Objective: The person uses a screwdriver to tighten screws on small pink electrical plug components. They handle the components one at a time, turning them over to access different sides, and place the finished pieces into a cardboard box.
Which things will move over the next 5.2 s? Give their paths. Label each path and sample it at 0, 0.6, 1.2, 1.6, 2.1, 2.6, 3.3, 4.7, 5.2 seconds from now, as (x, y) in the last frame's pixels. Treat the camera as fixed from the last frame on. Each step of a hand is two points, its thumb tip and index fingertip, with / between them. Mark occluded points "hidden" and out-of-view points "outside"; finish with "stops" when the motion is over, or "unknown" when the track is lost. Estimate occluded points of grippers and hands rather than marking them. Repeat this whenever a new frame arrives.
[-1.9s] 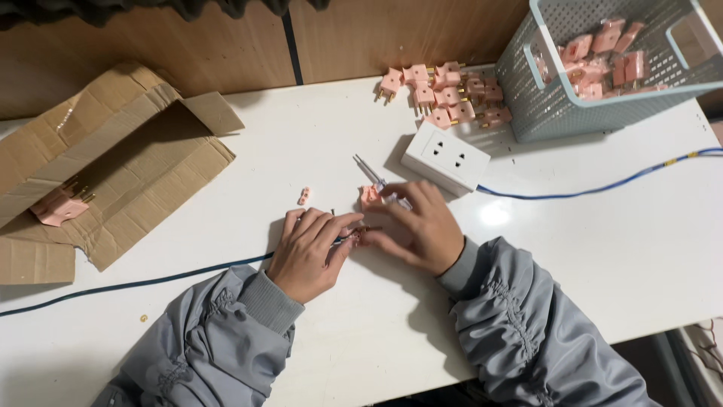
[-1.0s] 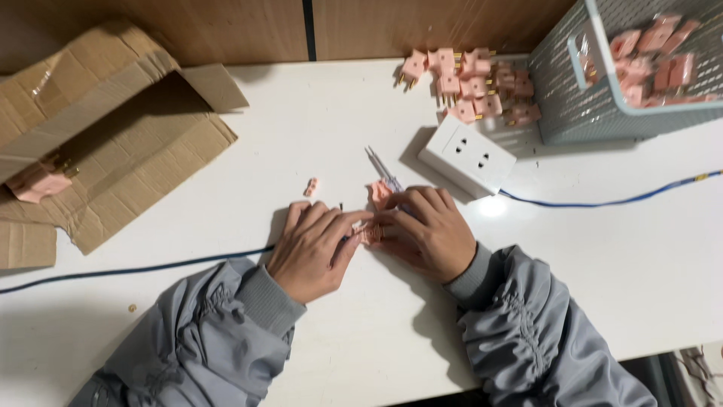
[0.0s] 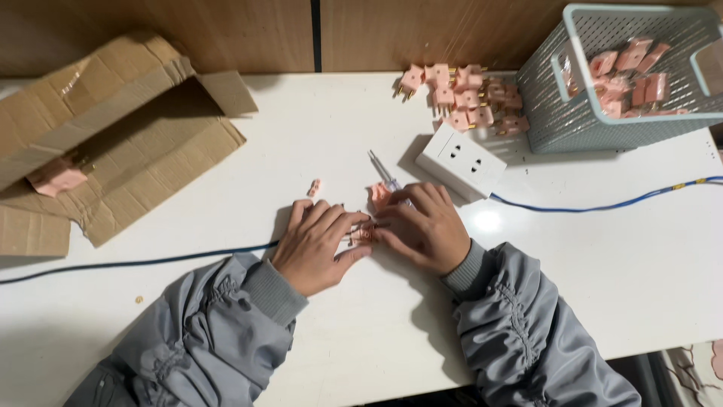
left hand: (372, 253)/(365, 219) (369, 249)/(368, 203) (353, 231)/(366, 204) (349, 234)/(363, 211) (344, 225)/(359, 208) (353, 226)/(365, 212) (364, 230)/(362, 221) (361, 227)/(361, 222) (361, 229)/(362, 227)
right hand: (376, 236)/(380, 217) (376, 227)/(377, 218) (365, 247)/(374, 222) (368, 245)/(376, 222) (372, 238)/(377, 214) (374, 232)/(380, 221) (382, 228)/(386, 209) (376, 230)/(377, 220) (372, 228)/(379, 221)

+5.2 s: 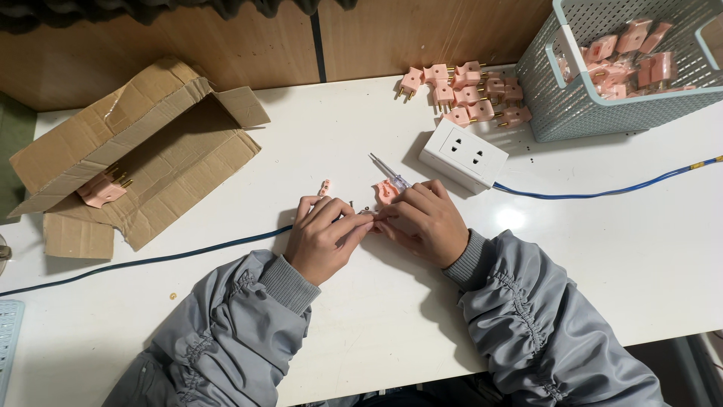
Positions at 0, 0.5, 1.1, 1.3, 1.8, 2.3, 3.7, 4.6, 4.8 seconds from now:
left hand: (369, 223)/(370, 221) (369, 221)/(369, 216) (371, 222)/(370, 217) (373, 223)/(372, 218) (371, 222)/(374, 215) (322, 188)/(338, 170) (381, 236)/(379, 210) stops
right hand: (379, 222)/(385, 215) (376, 226)/(383, 209) (385, 219)/(389, 213) (384, 220)/(388, 214) (388, 219)/(389, 214) (402, 199)/(402, 195) (390, 220)/(394, 210) (391, 217)/(396, 211) (404, 209)/(408, 204)

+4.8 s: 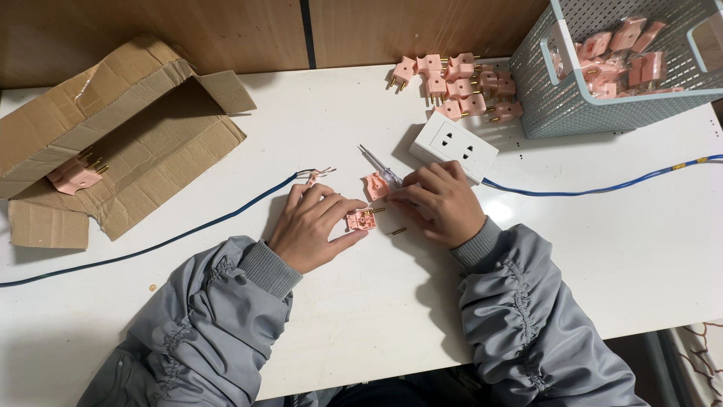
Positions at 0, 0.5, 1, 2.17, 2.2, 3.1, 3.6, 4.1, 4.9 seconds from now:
left hand: (363, 230)/(363, 206) (355, 230)/(365, 198) (354, 230)/(365, 198) (369, 240)/(362, 211) (369, 240)/(362, 212) (365, 237)/(355, 221) stops
right hand: (393, 203)/(397, 198) (393, 204)/(395, 199) (398, 195)/(397, 189) (372, 219)/(377, 213) (372, 219)/(375, 213) (373, 218)/(378, 212) (373, 218)/(376, 212) (371, 223)/(373, 209) (375, 213)/(385, 199)

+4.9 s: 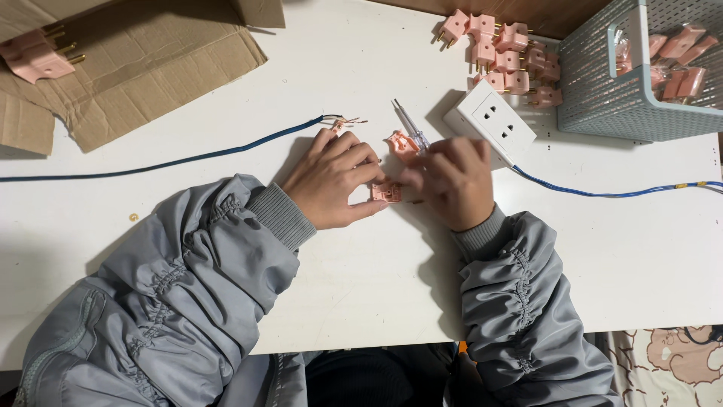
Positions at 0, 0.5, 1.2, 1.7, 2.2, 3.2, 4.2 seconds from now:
clear-handled tester screwdriver: (417, 135) (426, 139) (448, 162) (441, 165) (439, 165) (437, 169) (437, 171)
left hand: (384, 200)/(375, 185) (385, 202)/(379, 184) (395, 205)/(387, 182) (402, 206)/(388, 184) (402, 204)/(390, 184) (403, 207)/(395, 183) (406, 206)/(396, 185)
right hand: (401, 177)/(413, 163) (434, 152)/(442, 146) (456, 162)/(472, 120) (437, 168)/(463, 150) (441, 169)/(453, 138) (436, 174)/(447, 139) (436, 177)/(450, 149)

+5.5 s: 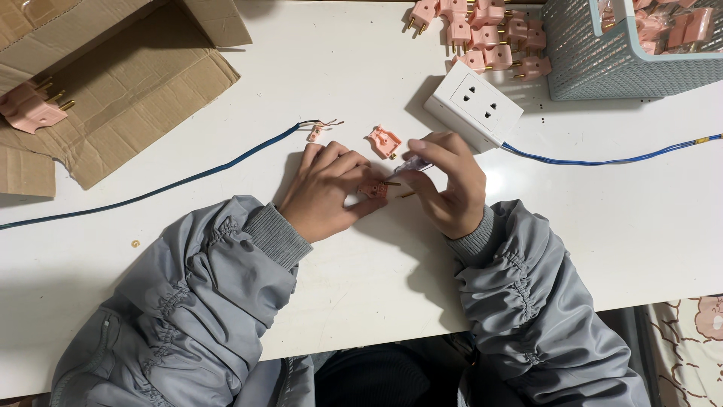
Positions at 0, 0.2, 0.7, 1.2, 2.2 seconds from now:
clear-handled tester screwdriver: (411, 165) (408, 165) (411, 168) (407, 167) (417, 129)
left hand: (392, 205)/(377, 184) (392, 204)/(377, 183) (389, 204)/(376, 184) (390, 205)/(375, 182) (383, 197)/(387, 170)
right hand: (407, 171)/(413, 140) (425, 167)/(414, 135) (412, 179)/(416, 143) (407, 167)/(408, 144) (421, 145)/(429, 128)

